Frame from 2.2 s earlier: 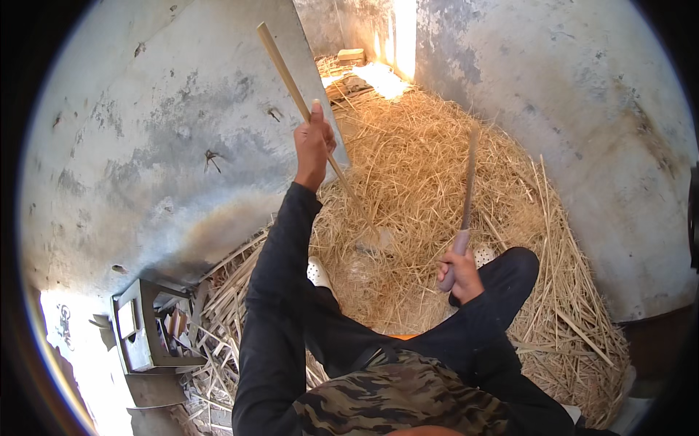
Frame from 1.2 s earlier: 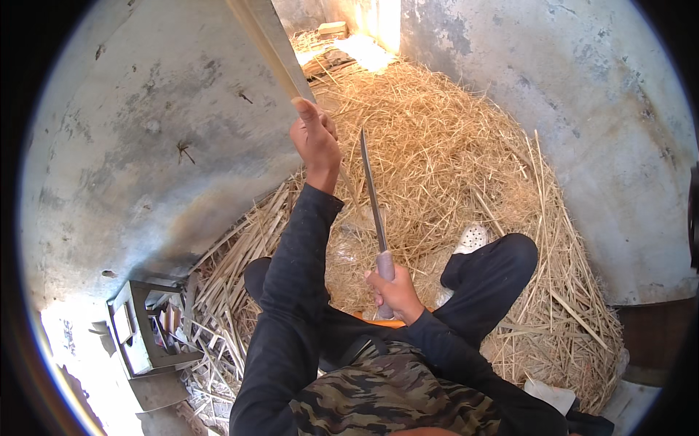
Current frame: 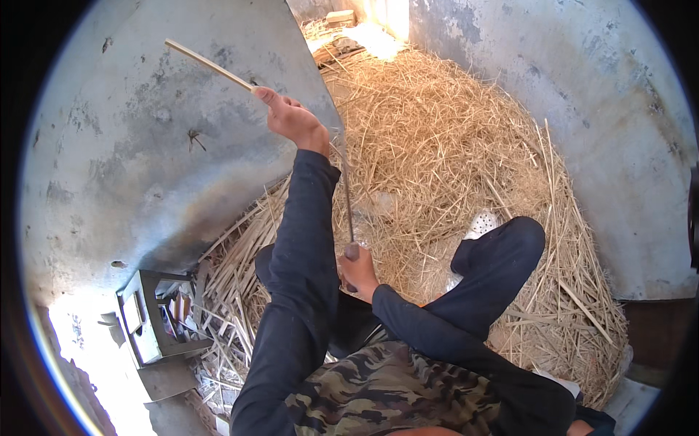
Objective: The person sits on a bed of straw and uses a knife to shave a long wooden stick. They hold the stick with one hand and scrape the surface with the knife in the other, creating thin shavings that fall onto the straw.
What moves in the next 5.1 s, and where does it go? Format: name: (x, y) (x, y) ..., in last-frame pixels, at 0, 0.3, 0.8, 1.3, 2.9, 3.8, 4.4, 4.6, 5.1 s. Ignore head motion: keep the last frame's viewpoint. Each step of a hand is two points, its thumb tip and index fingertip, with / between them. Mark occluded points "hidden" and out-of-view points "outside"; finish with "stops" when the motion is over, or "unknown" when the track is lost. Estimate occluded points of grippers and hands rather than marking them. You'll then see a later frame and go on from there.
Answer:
long bamboo stick: (293, 117) (282, 130) (295, 120) (337, 114) (354, 121) (346, 129) (274, 105) (281, 102) (369, 127)
machete with gray handle: (349, 218) (337, 222) (371, 232) (370, 222) (384, 205) (392, 227) (407, 240) (410, 229) (498, 134)
left hand: (254, 91)/(284, 114) (239, 101)/(269, 122) (260, 87)/(288, 111) (301, 70)/(321, 100) (335, 74)/(352, 100) (310, 79)/(331, 102) (164, 115)/(214, 105) (148, 204)/(171, 174) (222, 234)/(234, 218)
right hand: (343, 256)/(345, 260) (331, 255)/(330, 255) (364, 270)/(365, 269) (360, 257)/(364, 255) (369, 253)/(373, 255) (386, 264)/(389, 267) (396, 266)/(398, 268) (397, 259)/(401, 263) (444, 168)/(432, 157)

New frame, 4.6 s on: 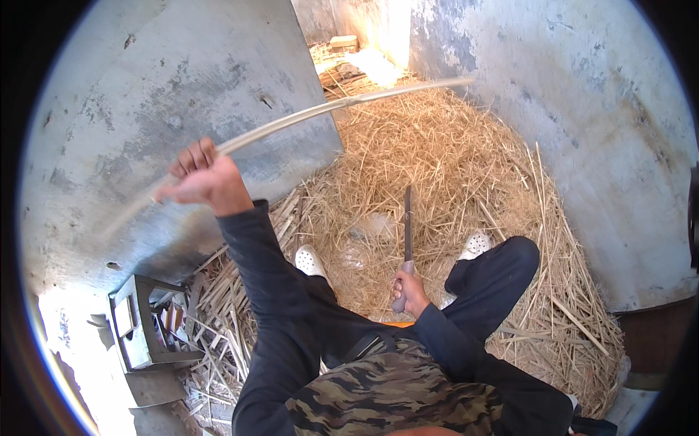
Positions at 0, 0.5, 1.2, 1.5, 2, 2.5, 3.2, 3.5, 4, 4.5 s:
long bamboo stick: (295, 118) (372, 147) (416, 147) (419, 135) (347, 119) (345, 109) (348, 127) (352, 134) (352, 130) (371, 113)
machete with gray handle: (407, 245) (491, 152) (511, 92) (467, 73) (457, 132) (412, 207) (390, 211) (378, 203) (382, 210) (412, 204)
left hand: (159, 202)/(187, 174) (227, 240)/(241, 225) (354, 210)/(352, 210) (410, 168)/(407, 147) (364, 113)/(364, 108) (324, 51)/(346, 82) (320, 64)/(338, 96) (306, 67)/(331, 97) (309, 60)/(331, 91) (363, 17)/(363, 56)
right hand: (394, 274)/(398, 278) (443, 182)/(431, 174) (454, 120)/(452, 120) (421, 129)/(420, 130) (434, 197)/(436, 198) (403, 263)/(412, 263) (381, 276)/(391, 279) (369, 277)/(376, 276) (377, 284)/(382, 281) (403, 278)/(411, 277)

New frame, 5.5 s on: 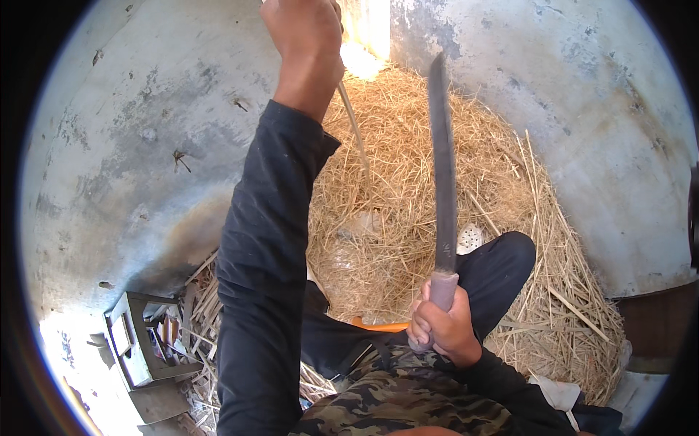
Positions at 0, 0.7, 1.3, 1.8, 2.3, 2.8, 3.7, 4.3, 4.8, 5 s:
long bamboo stick: (348, 107) (346, 106) (342, 110) (306, 103) (307, 118) (333, 112) (326, 119) (339, 114) (338, 121) (349, 117)
machete with gray handle: (446, 207) (402, 239) (455, 191) (439, 227) (400, 236) (381, 213) (390, 270) (389, 247) (407, 253) (449, 183)
left hand: outside outside/(278, 3) outside/(296, 4) outside/(253, 1) outside/(241, 20) (293, 17)/(319, 64) (268, 16)/(290, 60) (282, 12)/(302, 56) (271, 11)/(298, 53) (281, 10)/(307, 57)
right hand: (410, 308)/(421, 301) (393, 316)/(402, 312) (410, 299)/(421, 290) (425, 298)/(433, 296) (401, 314)/(408, 310) (374, 308)/(384, 305) (383, 314)/(390, 312) (377, 307)/(385, 302) (393, 314)/(401, 307) (390, 287)/(396, 289)

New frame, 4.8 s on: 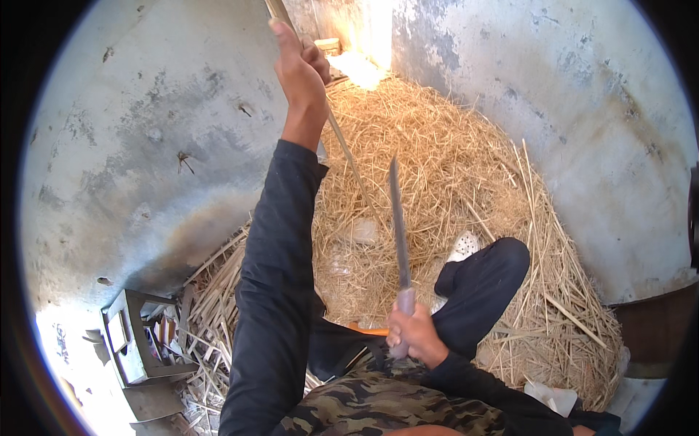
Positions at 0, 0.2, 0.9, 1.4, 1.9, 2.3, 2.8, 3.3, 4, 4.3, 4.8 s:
long bamboo stick: (336, 129) (347, 126) (345, 120) (343, 120) (351, 115) (335, 132) (330, 120) (333, 118) (349, 117) (357, 119) (369, 128)
machete with gray handle: (402, 256) (442, 189) (405, 279) (373, 223) (373, 220) (428, 181) (412, 255) (394, 252) (413, 268) (377, 205) (383, 224)
left hand: (277, 23)/(301, 64) (287, 24)/(309, 68) (293, 16)/(310, 59) (303, 15)/(316, 59) (334, 24)/(333, 70) (297, 25)/(306, 73) (267, 32)/(290, 62) (286, 25)/(305, 64) (304, 17)/(320, 58) (293, 29)/(319, 66) (309, 32)/(336, 70)
right hand: (388, 315)/(396, 308) (385, 289)/(390, 290) (392, 313)/(395, 310) (374, 278)/(380, 277) (369, 291)/(374, 289) (396, 293)/(407, 296) (396, 307)/(404, 304) (381, 307)/(388, 303) (399, 316)/(405, 314) (358, 274)/(368, 274) (364, 275)/(372, 273)

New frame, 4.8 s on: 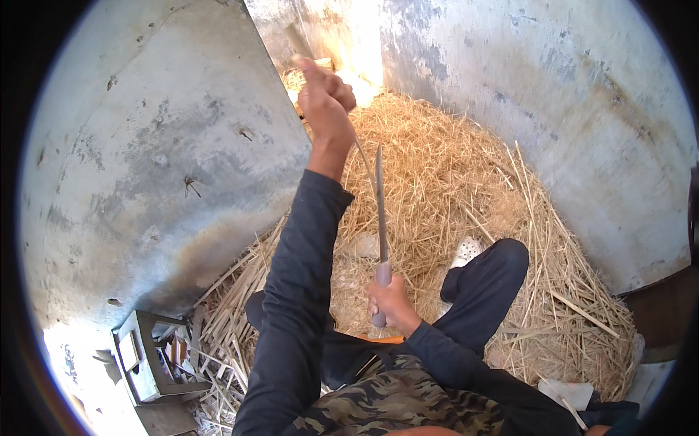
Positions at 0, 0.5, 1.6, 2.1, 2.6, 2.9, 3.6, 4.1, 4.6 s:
long bamboo stick: (358, 145) (349, 147) (336, 150) (336, 148) (338, 148) (330, 149) (318, 136) (344, 132) (333, 137)
machete with gray handle: (382, 234) (363, 208) (371, 220) (379, 237) (368, 225) (386, 261) (565, 274) (516, 327) (524, 353)
left hand: (297, 63)/(325, 95) (254, 92)/(290, 117) (246, 87)/(280, 105) (257, 73)/(288, 98) (270, 66)/(297, 99) (268, 68)/(293, 96) (316, 154)/(324, 182) (346, 158)/(348, 171) (299, 182)/(289, 200)
right hand: (368, 284)/(375, 282) (351, 278)/(357, 281) (361, 279)/(365, 280) (370, 290)/(375, 287) (356, 288)/(361, 288) (379, 297)/(384, 295) (535, 313)/(539, 311) (493, 349)/(492, 350) (502, 378)/(510, 377)

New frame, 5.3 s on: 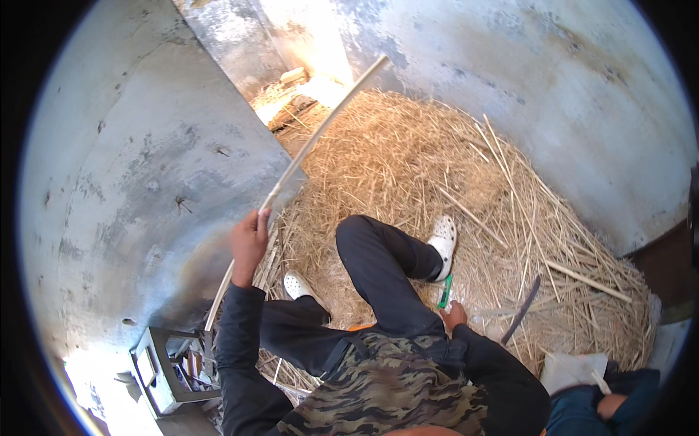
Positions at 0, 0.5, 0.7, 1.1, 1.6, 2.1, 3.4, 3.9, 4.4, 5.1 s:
long bamboo stick: (288, 174) (295, 189) (293, 195) (303, 204) (282, 180) (310, 178) (325, 243) (324, 248) (323, 261) (313, 228)
green utility knife: (446, 292) (454, 288) (466, 297) (487, 174) (360, 124) (348, 136) (346, 181) (344, 168) (410, 112) (329, 222)
left hand: (266, 210)/(261, 224) (292, 216)/(302, 223) (294, 218)/(303, 211) (305, 237)/(315, 222) (286, 198)/(297, 191) (311, 190)/(310, 168) (330, 271)/(325, 251) (331, 284)/(326, 262) (327, 302)/(326, 284) (320, 264)/(310, 239)
right hand: (439, 311)/(452, 305) (450, 298)/(454, 299) (466, 302)/(467, 304) (493, 196)/(484, 188) (361, 136)/(348, 129) (338, 144)/(348, 142) (334, 195)/(363, 178) (334, 175)/(363, 159) (388, 109)/(413, 126) (321, 232)/(352, 212)

